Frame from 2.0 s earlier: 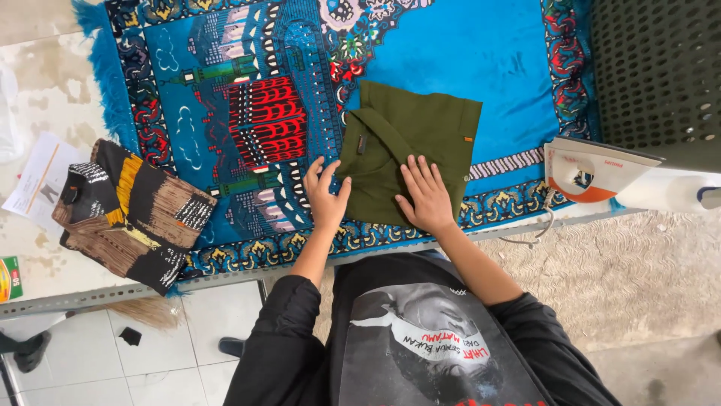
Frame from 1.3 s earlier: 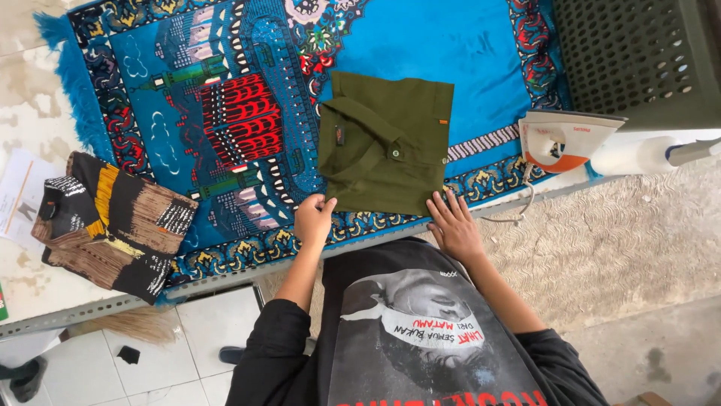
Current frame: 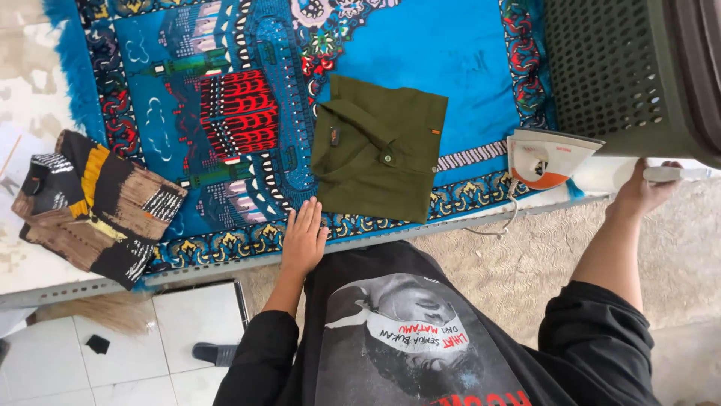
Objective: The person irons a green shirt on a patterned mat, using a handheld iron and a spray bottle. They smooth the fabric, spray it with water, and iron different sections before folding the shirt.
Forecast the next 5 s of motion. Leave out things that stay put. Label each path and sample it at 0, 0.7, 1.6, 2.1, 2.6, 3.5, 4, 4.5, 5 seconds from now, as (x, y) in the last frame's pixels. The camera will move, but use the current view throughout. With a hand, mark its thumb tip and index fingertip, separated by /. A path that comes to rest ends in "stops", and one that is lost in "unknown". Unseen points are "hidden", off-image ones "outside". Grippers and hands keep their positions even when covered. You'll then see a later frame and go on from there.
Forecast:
white spray bottle: (640, 175) (432, 270) (376, 294) (402, 236) (376, 220) (404, 299) (450, 279) (607, 190) (605, 181)
left hand: (326, 227)/(320, 203) (328, 217)/(330, 193) (325, 176)/(319, 169) (286, 239)/(292, 215) (288, 241)/(295, 215) (290, 240)/(297, 214) (293, 233)/(298, 210) (292, 235)/(292, 213) (298, 232)/(291, 218)
right hand: (643, 156)/(672, 159) (418, 269)/(437, 237) (358, 287)/(370, 271) (391, 215)/(404, 206) (358, 205)/(371, 192) (389, 286)/(405, 281) (452, 265)/(474, 263) (601, 172)/(632, 175) (587, 177)/(639, 178)

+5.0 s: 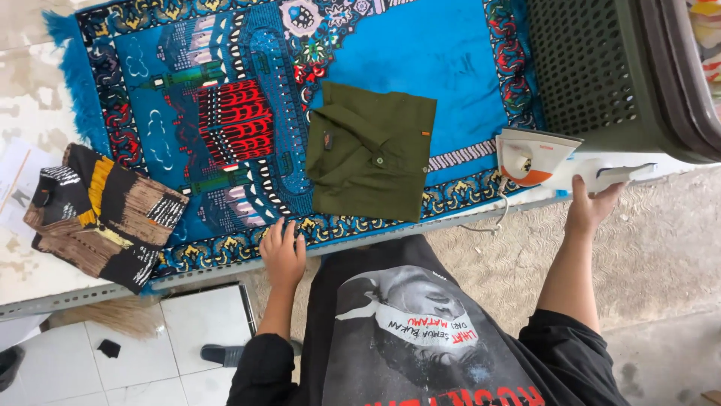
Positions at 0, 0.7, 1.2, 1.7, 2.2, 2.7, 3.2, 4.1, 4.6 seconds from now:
white and orange iron: (532, 157) (534, 155) (371, 214) (356, 198) (356, 194) (352, 195) (350, 194) (339, 194) (367, 234)
left hand: (300, 236)/(293, 223) (333, 180)/(332, 176) (323, 179)/(325, 171) stops
right hand: (579, 175)/(629, 174) (526, 171)/(534, 175) (378, 217)/(384, 219) (353, 200)/(365, 210) (356, 194)/(363, 203) (350, 191)/(357, 201) (348, 190)/(355, 202) (341, 189)/(344, 198) (366, 241)/(379, 238)

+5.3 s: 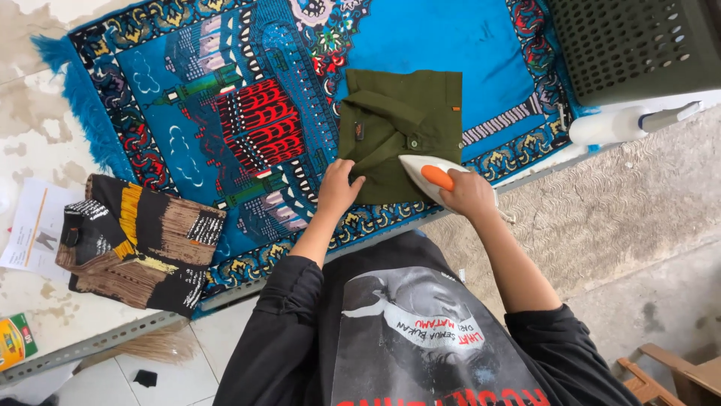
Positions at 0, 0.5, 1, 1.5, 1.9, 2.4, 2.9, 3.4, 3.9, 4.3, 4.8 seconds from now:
white and orange iron: (439, 180) (472, 198) (457, 172) (449, 175) (446, 173) (437, 177) (437, 178) (439, 179) (440, 170) (443, 171) (424, 203)
left hand: (363, 177)/(354, 165) (397, 156)/(403, 143) (409, 139)/(405, 140) (408, 138)/(408, 138) (393, 154)/(385, 140) (383, 147)/(380, 142) stops
right hand: (444, 191)/(451, 183) (477, 210)/(485, 203) (457, 185)/(458, 179) (449, 188)/(453, 180) (446, 185)/(450, 177) (437, 187)/(441, 180) (435, 190)/(439, 182) (439, 190)/(444, 182) (439, 180)/(444, 175) (441, 180)/(446, 175) (425, 219)/(426, 211)

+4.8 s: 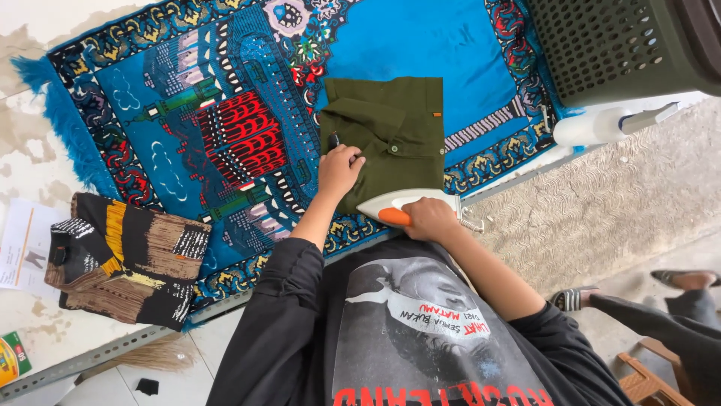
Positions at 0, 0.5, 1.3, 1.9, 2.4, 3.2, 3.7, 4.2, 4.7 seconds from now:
white and orange iron: (406, 211) (429, 199) (390, 193) (392, 194) (398, 197) (429, 204) (425, 186) (428, 225) (431, 172)
left hand: (363, 159)/(360, 154) (331, 202)/(321, 193) (338, 210)/(336, 211) stops
right hand: (407, 226)/(408, 219) (433, 215)/(433, 205) (392, 208)/(392, 199) (394, 205)/(395, 199) (400, 210)/(403, 201) (434, 218)/(437, 209) (426, 199)/(428, 191) (432, 245)/(433, 236) (433, 187)/(436, 178)

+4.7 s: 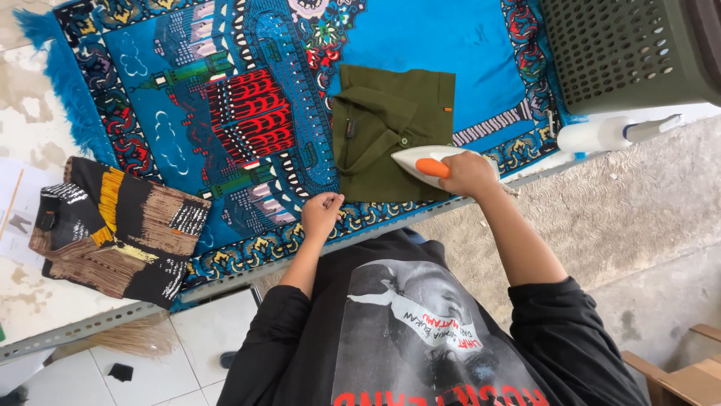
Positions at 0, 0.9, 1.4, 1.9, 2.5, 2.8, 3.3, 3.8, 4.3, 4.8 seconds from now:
white and orange iron: (439, 166) (389, 191) (386, 196) (395, 221) (392, 175) (409, 180) (390, 180) (389, 187) (399, 179) (442, 199)
left hand: (341, 199)/(340, 198) (339, 202)/(341, 201) (329, 199)/(338, 205) (324, 198)/(324, 197) (343, 162)/(339, 165) (342, 165)/(339, 164) (340, 162)/(338, 164) (338, 164)/(339, 165) (337, 165)/(338, 165) (348, 160)/(349, 158)
right hand: (442, 180)/(444, 173) (389, 197)/(395, 192) (385, 207)/(392, 202) (396, 236)/(399, 228) (395, 193)/(396, 185) (407, 190)/(414, 183) (380, 184)/(398, 184) (382, 190)/(399, 188) (391, 177)/(410, 183) (437, 202)/(454, 203)

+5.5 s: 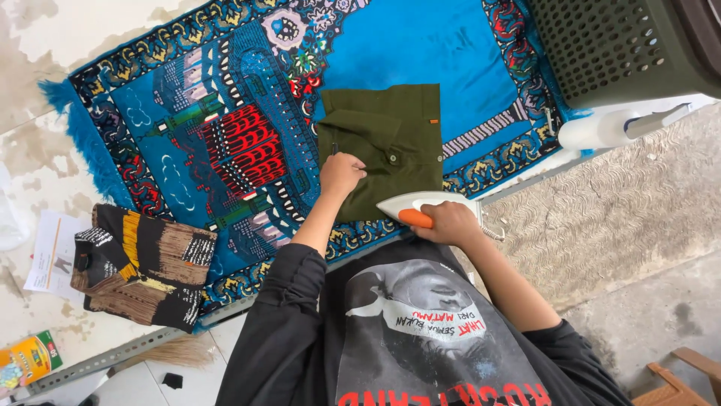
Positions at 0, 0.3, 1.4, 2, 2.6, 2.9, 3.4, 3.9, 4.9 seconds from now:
white and orange iron: (426, 213) (425, 212) (381, 193) (384, 194) (387, 185) (374, 200) (374, 200) (379, 195) (418, 211)
left hand: (363, 174)/(363, 167) (372, 170)/(367, 162) (346, 182)/(341, 182) (343, 185)/(340, 186) (337, 187)/(335, 182) (335, 190)/(324, 175) (335, 191)/(327, 182) (332, 191)/(327, 181) (336, 210)/(329, 209)
right hand: (417, 231)/(428, 219) (414, 230)/(426, 218) (368, 194)/(389, 194) (373, 194)/(391, 196) (374, 187)/(395, 190) (363, 199)/(382, 199) (358, 201)/(378, 204) (368, 194)/(388, 197) (409, 217)/(424, 212)

